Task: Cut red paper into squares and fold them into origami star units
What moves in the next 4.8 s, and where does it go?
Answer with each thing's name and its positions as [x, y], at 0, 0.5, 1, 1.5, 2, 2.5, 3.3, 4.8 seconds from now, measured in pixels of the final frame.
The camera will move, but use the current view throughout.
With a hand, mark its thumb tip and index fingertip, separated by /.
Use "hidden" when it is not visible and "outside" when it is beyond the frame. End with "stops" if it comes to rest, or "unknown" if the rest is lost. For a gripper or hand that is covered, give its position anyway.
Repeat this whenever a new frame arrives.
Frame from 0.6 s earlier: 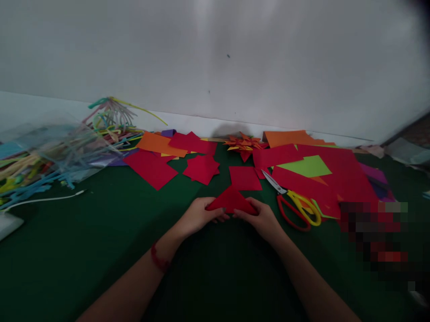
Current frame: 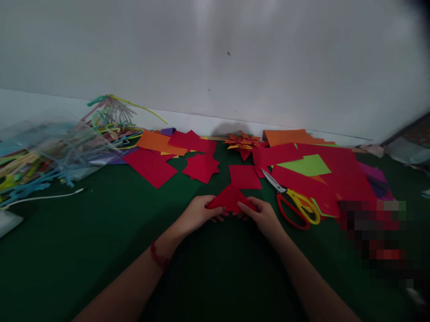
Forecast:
folded red paper triangle: [232, 199] [230, 200] [225, 215] [225, 211] [226, 210] [230, 207] [226, 200] [235, 207]
left hand: [226, 206]/[226, 206] [225, 204]/[226, 206] [224, 201]/[224, 206] [221, 198]/[220, 204] [222, 198]/[221, 203] [224, 196]/[224, 201] [216, 191]/[217, 196] [233, 209]/[231, 207]
right hand: [240, 202]/[238, 206] [243, 200]/[237, 205] [238, 208]/[235, 218] [244, 203]/[240, 213] [237, 204]/[234, 217] [228, 209]/[227, 224] [217, 226]/[220, 223] [242, 201]/[242, 208]

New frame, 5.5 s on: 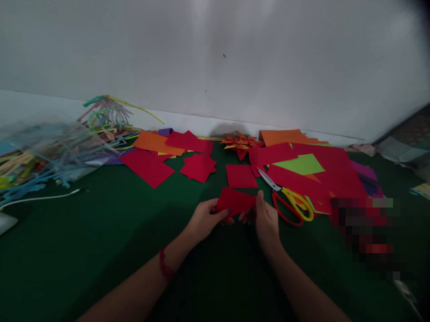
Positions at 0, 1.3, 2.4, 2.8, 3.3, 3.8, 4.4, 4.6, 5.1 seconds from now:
folded red paper triangle: [234, 202] [238, 199] [235, 206] [233, 207] [232, 203] [230, 201] [235, 208] [233, 214] [228, 212]
left hand: [231, 210]/[232, 209] [233, 211]/[233, 215] [232, 207]/[236, 218] [237, 221]/[237, 215] [228, 205]/[231, 204] [225, 202]/[225, 200] [219, 209]/[234, 197] [226, 219]/[237, 210] [220, 219]/[227, 213]
right hand: [260, 193]/[248, 212] [238, 200]/[240, 214] [251, 194]/[243, 219] [256, 194]/[244, 209] [236, 203]/[236, 205] [229, 210]/[227, 201] [244, 199]/[243, 201] [238, 204]/[237, 204] [242, 211]/[232, 209]

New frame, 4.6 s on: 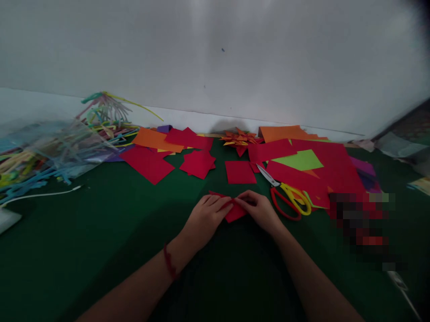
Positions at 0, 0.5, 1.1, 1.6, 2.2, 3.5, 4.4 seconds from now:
folded red paper triangle: [232, 209] [227, 208] [225, 203] [225, 203] [225, 203] [226, 204] [223, 196]
left hand: [225, 214]/[235, 205] [219, 214]/[226, 209] [217, 207]/[218, 209] [217, 204]/[222, 202] [217, 204]/[223, 199] [212, 210]/[223, 199] [228, 219]/[222, 200]
right hand: [236, 200]/[235, 199] [240, 206]/[231, 205] [232, 206]/[232, 208] [233, 202]/[233, 206] [232, 203]/[234, 206] [238, 208]/[232, 201] [233, 215]/[226, 210]

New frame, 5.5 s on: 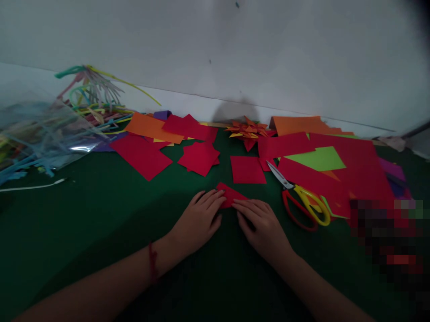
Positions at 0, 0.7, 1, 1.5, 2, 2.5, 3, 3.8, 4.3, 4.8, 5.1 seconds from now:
left hand: [220, 214]/[229, 200] [214, 215]/[223, 211] [216, 212]/[221, 211] [215, 204]/[222, 201] [216, 205]/[223, 198] [214, 204]/[222, 199] [218, 210]/[227, 203] [234, 238]/[229, 212] [236, 240]/[235, 214] [231, 238]/[224, 213] [220, 237]/[208, 214]
right hand: [242, 215]/[230, 203] [239, 218]/[232, 205] [243, 212]/[236, 209] [242, 204]/[237, 202] [241, 202]/[240, 202] [241, 202]/[241, 203] [240, 202]/[239, 201] [241, 205]/[243, 195] [239, 201]/[243, 193] [238, 202]/[239, 190] [238, 202]/[239, 191]

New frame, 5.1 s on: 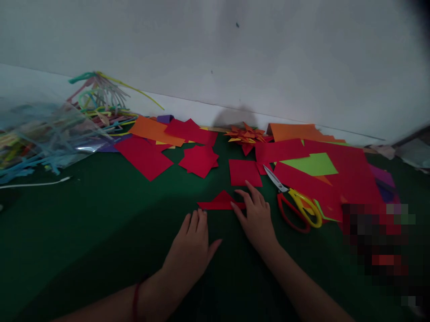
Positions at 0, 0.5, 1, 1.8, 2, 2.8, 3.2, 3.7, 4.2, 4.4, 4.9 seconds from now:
folded red paper triangle: [224, 201] [223, 200] [227, 202] [228, 188] [229, 192] [234, 192] [236, 199] [240, 202] [238, 202] [232, 203] [228, 209]
left hand: [217, 236]/[206, 214] [238, 251]/[234, 214] [229, 241]/[223, 209] [223, 200]/[225, 193] [226, 204]/[228, 197] [227, 207]/[229, 198] [217, 205]/[229, 200] [223, 203]/[225, 196] [237, 215]/[239, 210] [234, 209]/[236, 203] [228, 203]/[233, 204]
right hand: [235, 203]/[236, 192] [235, 204]/[236, 192] [244, 204]/[238, 193] [252, 193]/[247, 194] [249, 191]/[242, 196] [234, 201]/[236, 201] [234, 206]/[238, 178] [249, 194]/[251, 173] [246, 195]/[236, 182] [243, 197]/[234, 195] [238, 199]/[234, 203]

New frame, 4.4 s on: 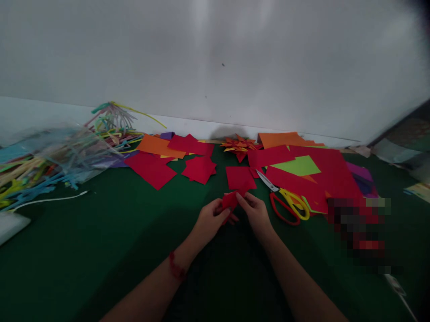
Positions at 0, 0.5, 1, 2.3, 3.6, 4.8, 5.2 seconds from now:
folded red paper triangle: [230, 201] [228, 207] [219, 199] [222, 197] [223, 196] [233, 195] [233, 194]
left hand: [232, 206]/[234, 202] [227, 202]/[231, 203] [223, 197]/[222, 198] [225, 199]/[226, 199] [226, 203]/[229, 200] [233, 208]/[232, 201] [229, 202]/[229, 200]
right hand: [238, 195]/[232, 195] [235, 197]/[232, 202] [237, 202]/[232, 188] [230, 202]/[230, 205] [232, 198]/[234, 197] [238, 194]/[240, 200] [239, 193]/[240, 198]

